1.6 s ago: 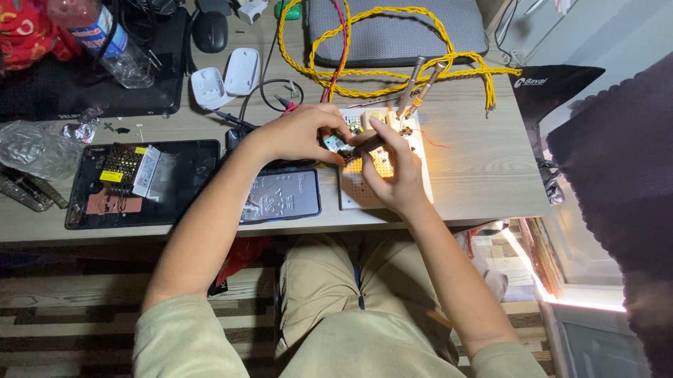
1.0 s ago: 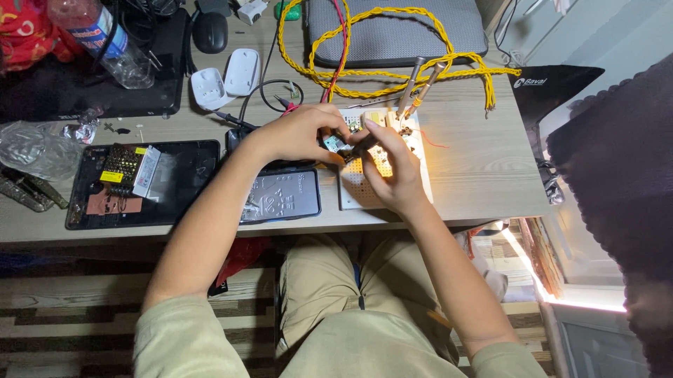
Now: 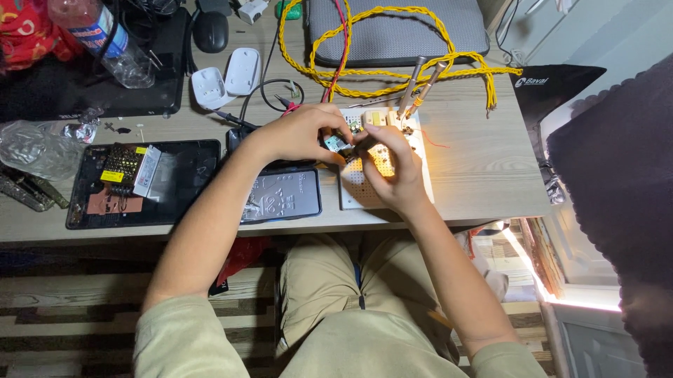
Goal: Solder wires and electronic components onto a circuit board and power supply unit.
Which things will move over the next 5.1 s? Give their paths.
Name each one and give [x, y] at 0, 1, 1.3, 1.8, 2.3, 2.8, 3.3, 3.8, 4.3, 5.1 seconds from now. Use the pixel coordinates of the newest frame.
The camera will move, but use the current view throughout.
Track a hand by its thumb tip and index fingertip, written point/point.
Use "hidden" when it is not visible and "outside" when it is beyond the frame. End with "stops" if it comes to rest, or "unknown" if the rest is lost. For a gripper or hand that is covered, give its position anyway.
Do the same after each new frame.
black screwdriver: [364, 145] [365, 147] [366, 147] [362, 149] [363, 148] [368, 146] [364, 150] [372, 152] [408, 147] [370, 168]
right hand: [360, 153]/[366, 124] [361, 153]/[369, 122] [362, 153]/[375, 118] [358, 158]/[367, 127] [360, 158]/[368, 130] [364, 153]/[374, 118] [358, 157]/[369, 123] [361, 156]/[366, 122] [397, 142]/[416, 115] [381, 178]/[374, 170]

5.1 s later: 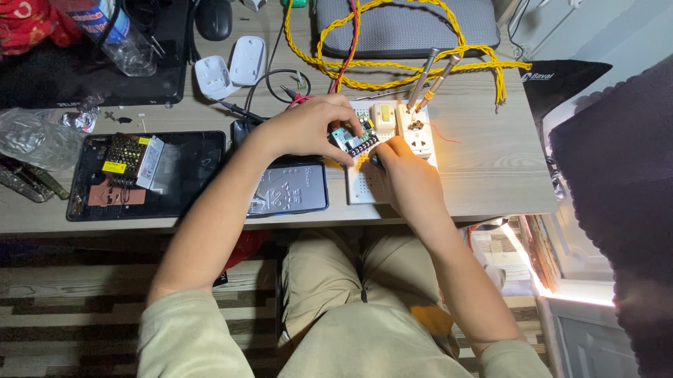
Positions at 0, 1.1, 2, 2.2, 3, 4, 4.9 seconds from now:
green circuit board: [354, 136] [333, 102] [362, 146] [369, 141] [367, 137] [365, 122] [361, 129]
black screwdriver: [375, 160] [434, 91] [428, 96] [434, 96] [436, 93] [439, 92] [438, 87]
left hand: [351, 166]/[358, 135] [324, 123]/[325, 93] [353, 160]/[359, 133] [324, 173]/[312, 206] [371, 152]/[363, 105] [366, 139]/[374, 102] [408, 165]/[404, 128]
right hand: [386, 170]/[380, 162] [435, 98]/[438, 78] [428, 108]/[429, 86] [432, 107]/[433, 85] [438, 104]/[437, 83] [435, 101]/[434, 79] [435, 91]/[438, 77]

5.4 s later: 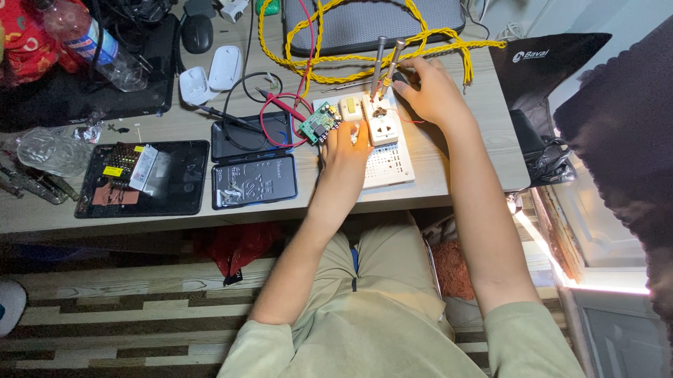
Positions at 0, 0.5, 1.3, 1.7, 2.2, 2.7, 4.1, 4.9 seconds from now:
left hand: [368, 149]/[364, 125] [367, 154]/[358, 133] [370, 157]/[367, 141] [369, 157]/[368, 132] [370, 159]/[373, 145] [325, 164]/[332, 173] [381, 154]/[367, 147] [368, 160]/[368, 157]

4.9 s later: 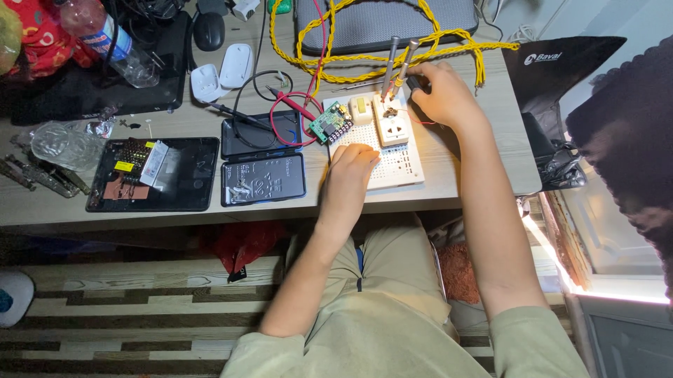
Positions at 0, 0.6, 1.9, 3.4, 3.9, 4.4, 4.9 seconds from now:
left hand: [378, 160]/[378, 157] [374, 162]/[375, 155] [375, 162]/[376, 162] [374, 160]/[375, 158] [372, 154]/[374, 152] [363, 146]/[365, 145] [280, 150]/[284, 148]

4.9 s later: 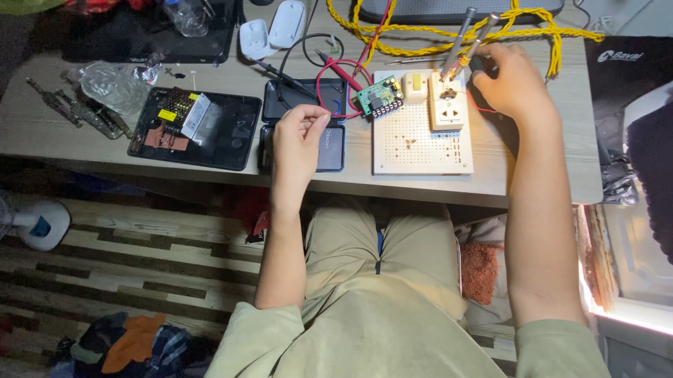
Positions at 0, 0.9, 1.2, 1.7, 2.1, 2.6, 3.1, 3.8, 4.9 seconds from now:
green circuit board: [379, 98] [379, 98] [379, 98] [379, 98] [379, 98] [379, 98] [379, 98] [392, 90] [320, 137]
black screwdriver: [477, 65] [479, 65] [479, 63] [479, 61] [479, 61] [478, 61] [482, 62] [485, 61] [492, 62]
left hand: [324, 118]/[328, 116] [321, 124]/[323, 126] [417, 154]/[408, 121] [416, 150]/[418, 144] [408, 147]/[415, 143] [319, 131]/[321, 127] [306, 118]/[313, 116] [392, 107]/[390, 67] [272, 136]/[240, 92]
right hand: [482, 75]/[477, 54] [483, 76]/[478, 54] [481, 75]/[476, 52] [480, 71]/[474, 49] [483, 71]/[476, 49] [481, 71]/[477, 49] [482, 73]/[481, 51] [483, 71]/[483, 51] [490, 75]/[489, 48]

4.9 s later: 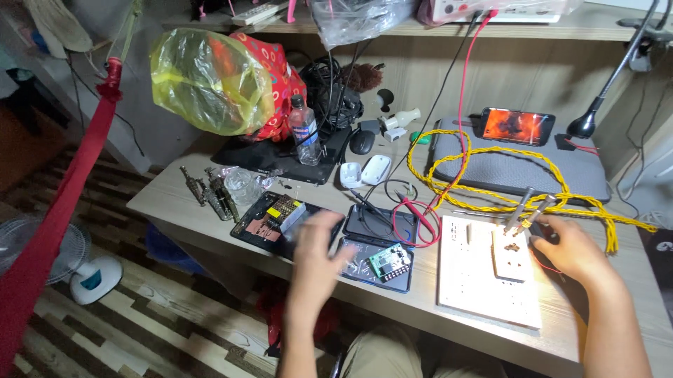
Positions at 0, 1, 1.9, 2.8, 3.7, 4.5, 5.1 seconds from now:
black screwdriver: [537, 231] [533, 230] [544, 223] [593, 225] [491, 262] [481, 255] [488, 250]
perforated metal power supply unit: [285, 213] [279, 212] [287, 208] [464, 258] stops
left hand: [354, 248]/[342, 213] [287, 232]/[253, 195] [294, 221]/[254, 196] [476, 290]/[471, 248] [480, 298]/[467, 246] [480, 295]/[463, 259] [477, 294]/[463, 243]
right hand: [536, 241]/[533, 219] [530, 241]/[531, 218] [537, 234]/[534, 224] [600, 214]/[637, 209] [476, 266]/[509, 247] [466, 261]/[488, 239] [471, 257]/[504, 232]

